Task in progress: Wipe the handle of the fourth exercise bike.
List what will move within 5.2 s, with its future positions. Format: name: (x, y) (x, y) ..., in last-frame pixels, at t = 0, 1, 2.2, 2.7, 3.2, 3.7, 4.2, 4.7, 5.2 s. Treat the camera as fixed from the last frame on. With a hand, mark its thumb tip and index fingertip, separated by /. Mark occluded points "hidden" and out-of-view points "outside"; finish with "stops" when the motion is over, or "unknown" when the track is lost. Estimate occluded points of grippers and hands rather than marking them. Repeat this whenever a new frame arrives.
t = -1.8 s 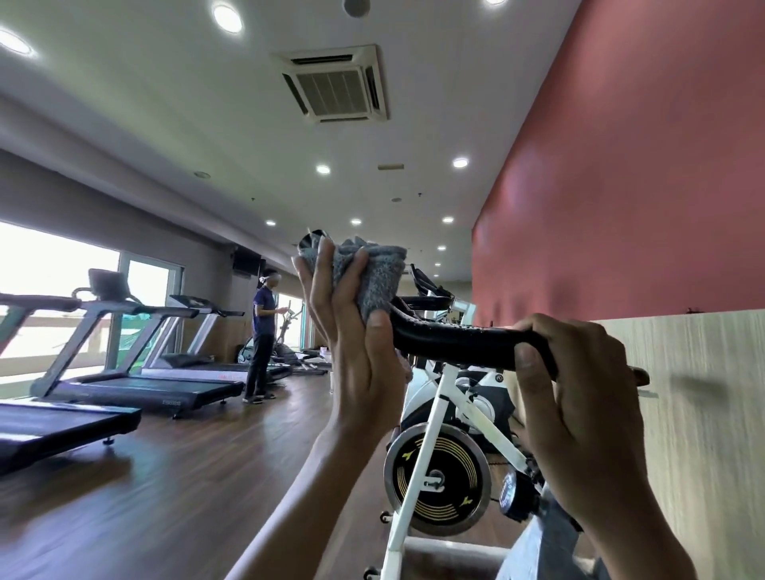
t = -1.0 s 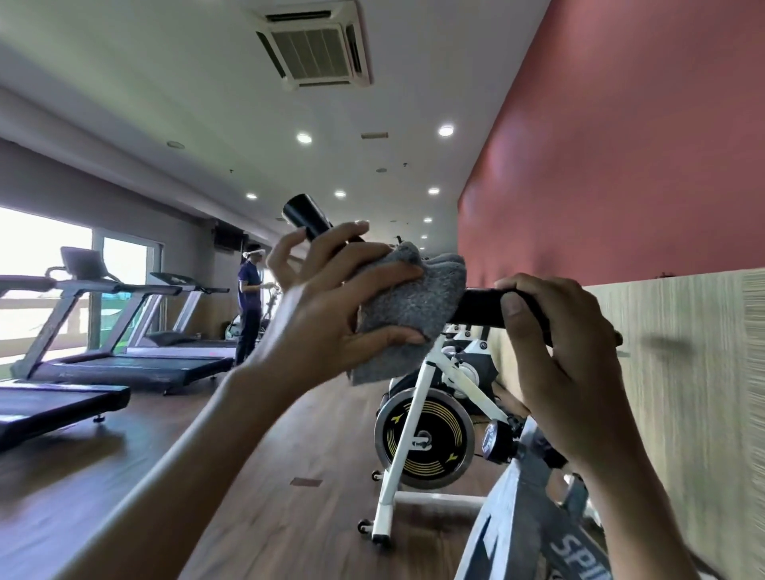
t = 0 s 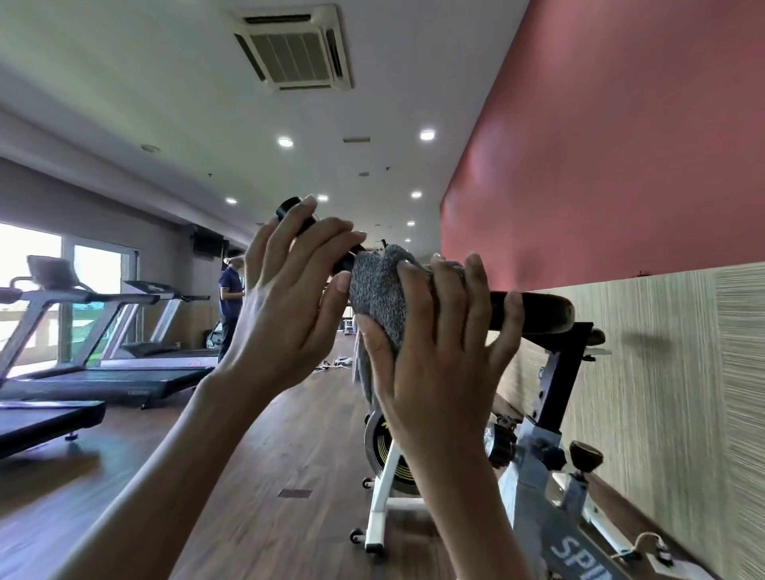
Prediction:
grey cleaning cloth: (385, 297) (469, 302) (548, 320) (549, 317) (534, 302) (487, 291) (478, 326) (410, 310) (453, 319)
left hand: (337, 265)/(350, 231) (384, 287)/(377, 256) (399, 285)/(385, 270) (403, 289)/(424, 287) (416, 287)/(396, 281) (407, 281)/(389, 274) (380, 294)/(373, 286) (363, 298)/(367, 272) (358, 305)/(368, 273)
right hand: (367, 308)/(410, 268) (453, 300)/(485, 263) (582, 326)/(571, 292) (560, 327)/(569, 293) (517, 309)/(554, 274) (472, 291)/(498, 256) (459, 290)/(474, 301) (421, 290)/(434, 308) (453, 306)/(470, 315)

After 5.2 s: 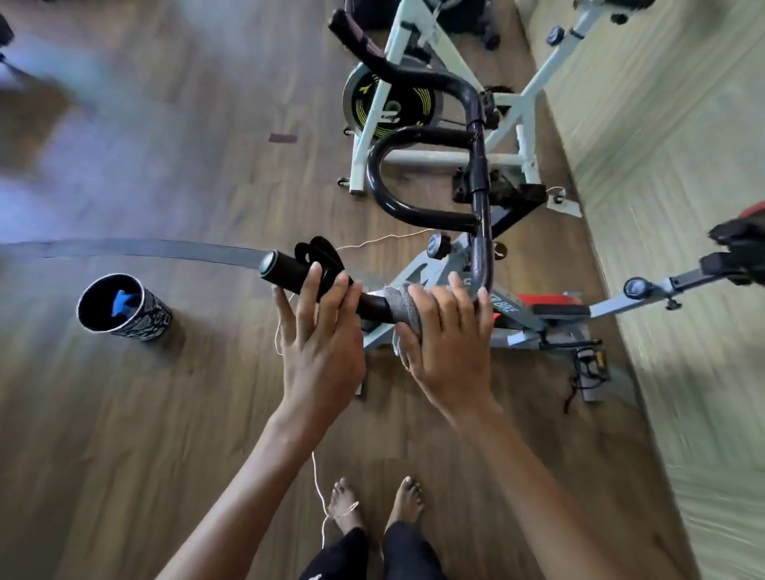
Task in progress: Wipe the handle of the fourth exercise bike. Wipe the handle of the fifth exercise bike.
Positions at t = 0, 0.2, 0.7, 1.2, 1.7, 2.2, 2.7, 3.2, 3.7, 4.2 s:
grey cleaning cloth: (404, 313) (439, 315) (463, 271) (464, 271) (472, 285) outside hidden hidden outside hidden
left hand: (341, 313)/(345, 276) (366, 318)/(361, 287) (372, 319)/(369, 291) (351, 308)/(329, 263) (412, 327)/(402, 310) (478, 536)/(484, 509) outside outside outside outside
right hand: (404, 316)/(420, 289) (440, 320)/(459, 285) (463, 280)/(495, 245) (467, 271)/(495, 236) (473, 301)/(494, 268) outside unknown

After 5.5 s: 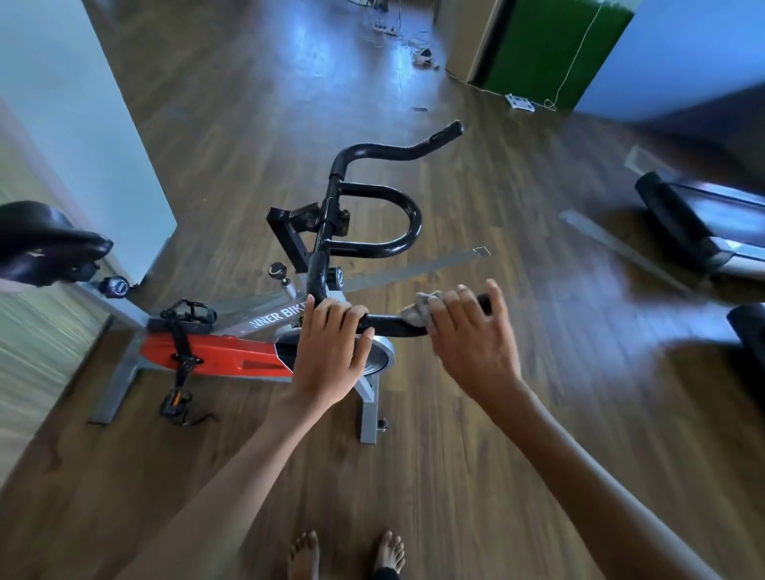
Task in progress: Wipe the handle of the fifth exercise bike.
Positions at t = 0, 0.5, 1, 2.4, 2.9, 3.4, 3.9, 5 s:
grey cleaning cloth: (426, 311) (431, 309) (417, 332) (467, 321) (449, 325) (472, 326) (422, 350) (357, 324)
left hand: (366, 328)/(358, 317) (365, 327)/(361, 313) (366, 334)/(364, 308) (366, 335)/(366, 306) (366, 337)/(367, 309) (365, 342)/(367, 305) (353, 340)/(355, 307) (362, 334)/(344, 306)
right hand: (441, 317)/(438, 293) (438, 313)/(447, 291) (413, 333)/(420, 335) (449, 331)/(480, 311) (444, 333)/(472, 318) (445, 332)/(490, 318) (435, 354)/(415, 329) (445, 328)/(441, 304)

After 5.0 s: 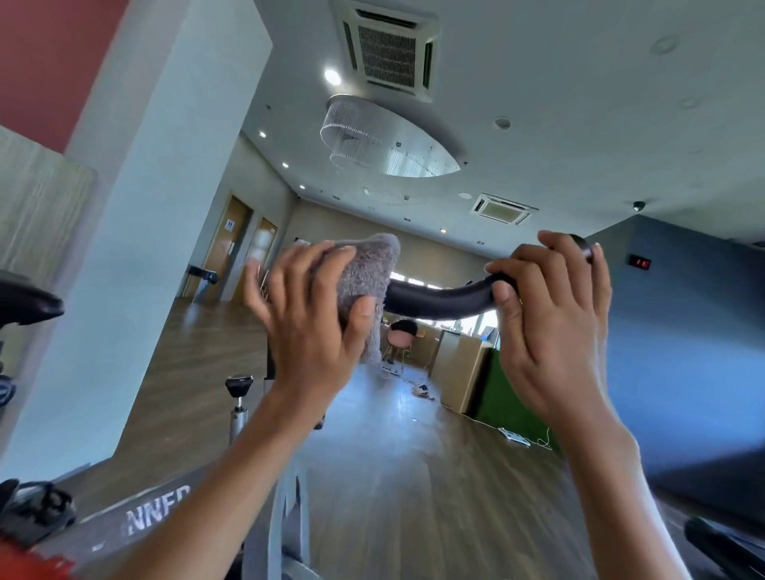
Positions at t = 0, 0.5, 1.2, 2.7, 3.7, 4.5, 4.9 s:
grey cleaning cloth: (363, 281) (386, 282) (331, 273) (359, 277) (393, 285) (342, 278) (338, 278)
left hand: (370, 281)/(353, 249) (393, 306)/(371, 262) (341, 293)/(313, 254) (360, 294)/(345, 250) (406, 266)/(367, 290) (343, 271)/(323, 260) (341, 268)/(312, 265)
right hand: (511, 276)/(495, 268) (513, 290)/(502, 254) (475, 284)/(468, 266) (495, 269)/(481, 273) (501, 272)/(513, 284) (489, 279)/(511, 291) (474, 277)/(505, 301)

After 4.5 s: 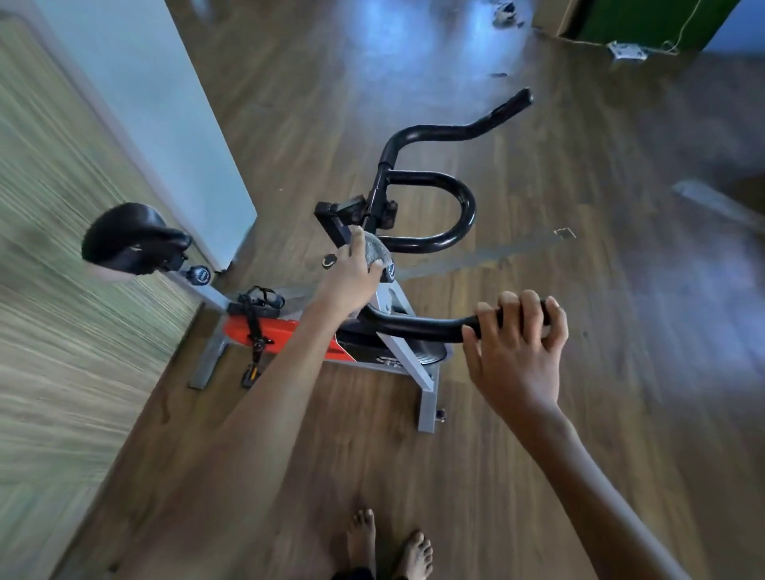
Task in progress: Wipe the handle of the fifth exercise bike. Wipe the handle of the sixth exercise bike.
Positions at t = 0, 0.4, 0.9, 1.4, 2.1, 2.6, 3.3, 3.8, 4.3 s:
grey cleaning cloth: (375, 251) (373, 259) (399, 312) (373, 258) (378, 259) (439, 392) (619, 256) (562, 149) (485, 119)
left hand: (375, 256)/(353, 222) (373, 265)/(348, 238) (405, 322)/(389, 307) (376, 259)/(345, 234) (373, 271)/(357, 238) (436, 409)/(424, 377) (616, 259)/(609, 251) (564, 150)/(555, 150) (491, 112)/(474, 126)
right hand: (478, 322)/(499, 313) (467, 325)/(494, 319) (470, 333)/(492, 316) (467, 334)/(491, 318) (473, 337)/(494, 307) (560, 405)/(565, 397) (688, 264)/(689, 265) (621, 139)/(618, 148) (489, 97)/(487, 104)

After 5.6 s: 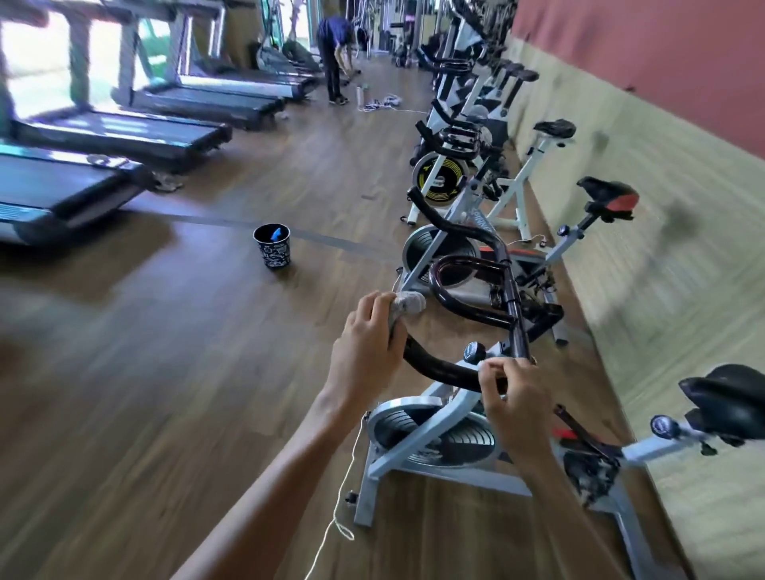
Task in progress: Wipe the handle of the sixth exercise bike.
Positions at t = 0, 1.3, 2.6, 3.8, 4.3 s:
grey cleaning cloth: (405, 305) (405, 309) (426, 345) (399, 362) (374, 325)
left hand: (400, 317)/(396, 296) (395, 303)/(391, 309) (429, 352)/(411, 335) (417, 374)/(374, 347) (387, 340)/(351, 310)
right hand: (487, 364)/(481, 371) (474, 374)/(478, 372) (481, 389)/(481, 371) (485, 400)/(478, 385) (474, 407)/(476, 364)

